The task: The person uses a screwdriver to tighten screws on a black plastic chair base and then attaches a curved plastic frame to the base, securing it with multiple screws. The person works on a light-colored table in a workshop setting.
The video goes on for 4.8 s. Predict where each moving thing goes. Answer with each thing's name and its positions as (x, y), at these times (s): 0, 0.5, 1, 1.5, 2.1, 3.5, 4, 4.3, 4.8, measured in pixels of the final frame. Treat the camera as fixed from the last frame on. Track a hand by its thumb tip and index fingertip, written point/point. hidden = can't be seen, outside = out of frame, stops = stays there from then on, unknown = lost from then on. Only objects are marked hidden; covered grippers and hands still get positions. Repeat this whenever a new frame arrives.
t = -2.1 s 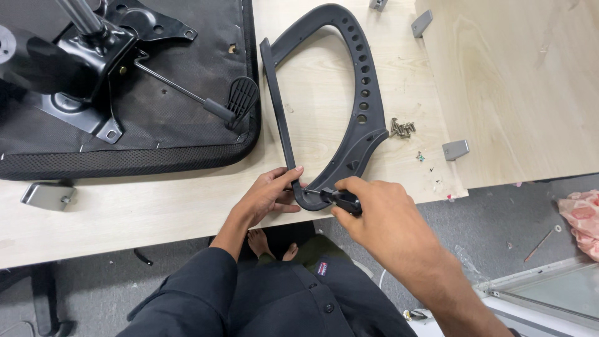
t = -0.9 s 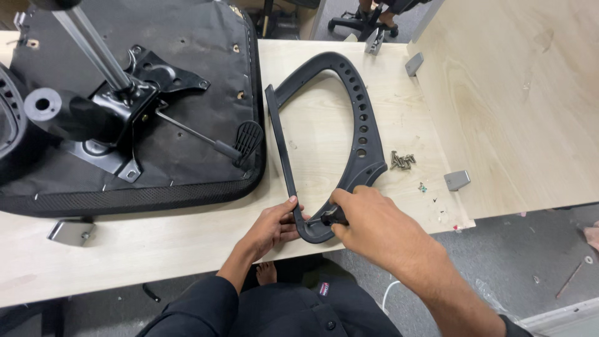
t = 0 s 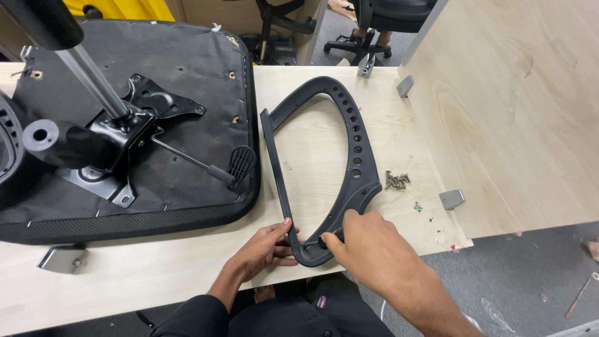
black-handled screwdriver: (333, 238) (313, 247) (324, 244) (321, 249) (327, 247) stops
right hand: (329, 242)/(357, 245) (310, 259)/(322, 245) (312, 256)/(347, 240) (324, 265)/(336, 253) (321, 252)/(343, 254) (320, 244)/(347, 246) (323, 255)/(334, 236) (320, 250)/(344, 250) (324, 248)/(353, 247)

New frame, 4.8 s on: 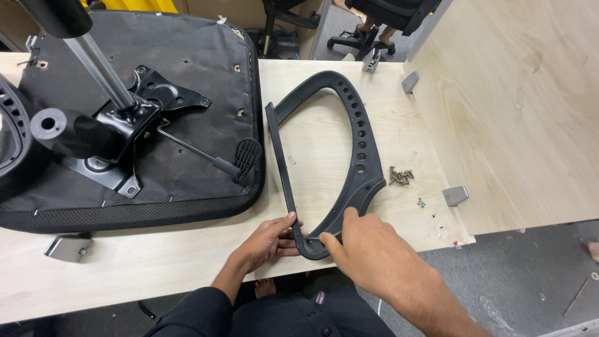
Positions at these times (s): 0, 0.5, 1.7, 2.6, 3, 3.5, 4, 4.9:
right hand: (329, 240)/(358, 239) (320, 246)/(327, 227) (334, 247)/(340, 224) (333, 249)/(351, 228) (330, 250)/(335, 226) (332, 245)/(351, 238) (324, 240)/(355, 241) (333, 249)/(335, 227)

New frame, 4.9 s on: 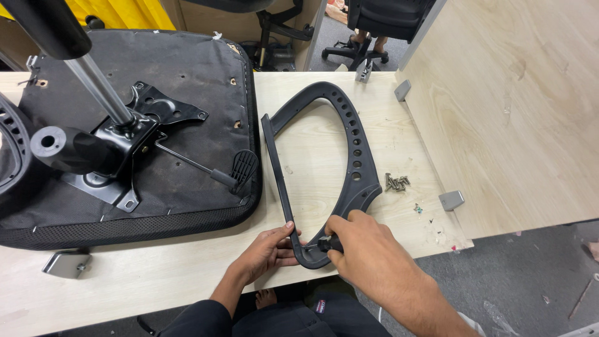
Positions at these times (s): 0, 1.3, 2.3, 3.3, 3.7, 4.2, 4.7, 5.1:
right hand: (331, 258)/(333, 236) (337, 259)/(330, 235) (330, 252)/(342, 234) (332, 249)/(361, 250) (332, 258)/(328, 234) (329, 255)/(331, 232) (330, 246)/(339, 231) (331, 245)/(358, 244)

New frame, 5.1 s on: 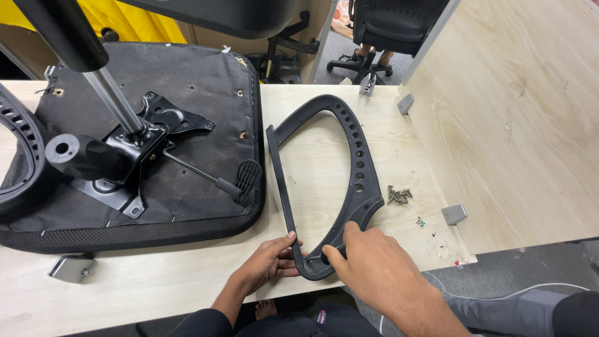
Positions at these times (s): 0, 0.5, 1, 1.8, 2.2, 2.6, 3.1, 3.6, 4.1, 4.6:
black-handled screwdriver: (335, 253) (336, 253) (339, 249) (352, 244) (351, 245) (351, 243) (359, 238) (416, 211) (428, 222) (423, 226)
small screw: hidden hidden hidden hidden hidden hidden hidden (343, 208) (401, 212) (398, 216)
left hand: (293, 230)/(301, 248) (294, 230)/(302, 247) (305, 252)/(297, 244) (306, 260)/(283, 225) (304, 253)/(304, 253) (307, 258)/(310, 254) (312, 251)/(308, 253) (341, 215)/(340, 217) (397, 210)/(395, 214) (400, 213)/(398, 216)
right hand: (333, 256)/(360, 255) (330, 264)/(350, 242) (348, 260)/(333, 246) (348, 255)/(350, 224) (344, 260)/(350, 227) (346, 256)/(350, 226) (351, 247)/(360, 220) (442, 205)/(448, 200) (412, 214)/(414, 206) (408, 218)/(410, 214)

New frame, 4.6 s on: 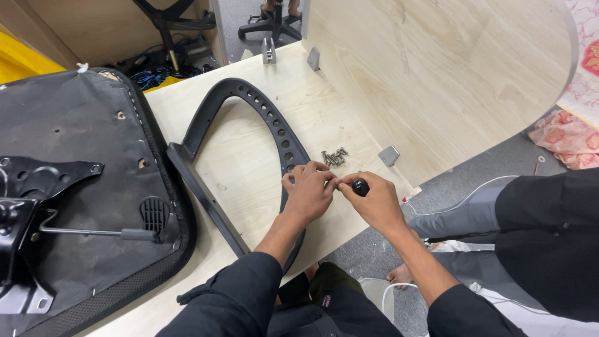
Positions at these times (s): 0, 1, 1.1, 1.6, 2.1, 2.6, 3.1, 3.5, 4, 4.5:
black curved plastic armrest frame: (291, 164) (291, 164) (291, 164) (287, 178) (283, 189) (290, 202) (290, 209) (288, 215) stops
black-handled screwdriver: (358, 187) (351, 176) (354, 175) (332, 162) (303, 173) (301, 176) (296, 177) (294, 180) (292, 188) (293, 188)
left hand: (336, 180)/(336, 183) (272, 193)/(270, 188) (270, 198)/(269, 192) (269, 216)/(272, 201) (267, 234)/(271, 231) (288, 204)/(277, 195) (283, 200)/(280, 197) (281, 201)/(286, 202) stops
right hand: (341, 185)/(344, 179) (343, 176)/(347, 176) (342, 174)/(347, 174) (351, 119)/(351, 123) (310, 162)/(312, 147) (304, 168)/(306, 152) (292, 171)/(296, 161) (286, 170)/(315, 166) (288, 181)/(314, 178) (283, 174)/(316, 178)

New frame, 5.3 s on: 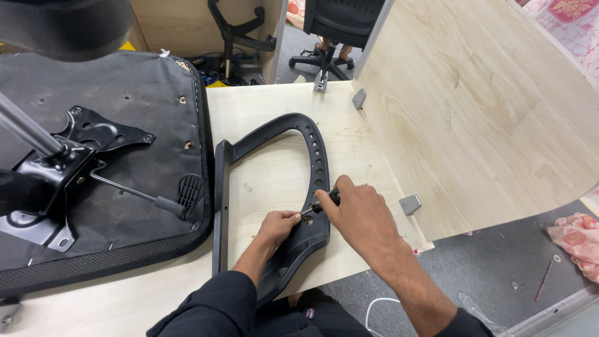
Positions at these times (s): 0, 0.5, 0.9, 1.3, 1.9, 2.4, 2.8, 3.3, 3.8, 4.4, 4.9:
black-handled screwdriver: (323, 203) (324, 204) (331, 204) (330, 205) (329, 202) (328, 206) (331, 209) (327, 208) (335, 203) (336, 201) (326, 197)
right hand: (319, 196)/(341, 201) (323, 213)/(330, 196) (328, 199)/(350, 198) (325, 207)/(341, 205) (326, 200)/(345, 200) (328, 217)/(331, 201) (328, 204)/(351, 211) (328, 219)/(329, 203) (344, 210)/(347, 196) (340, 199)/(355, 202) (318, 202)/(340, 198)

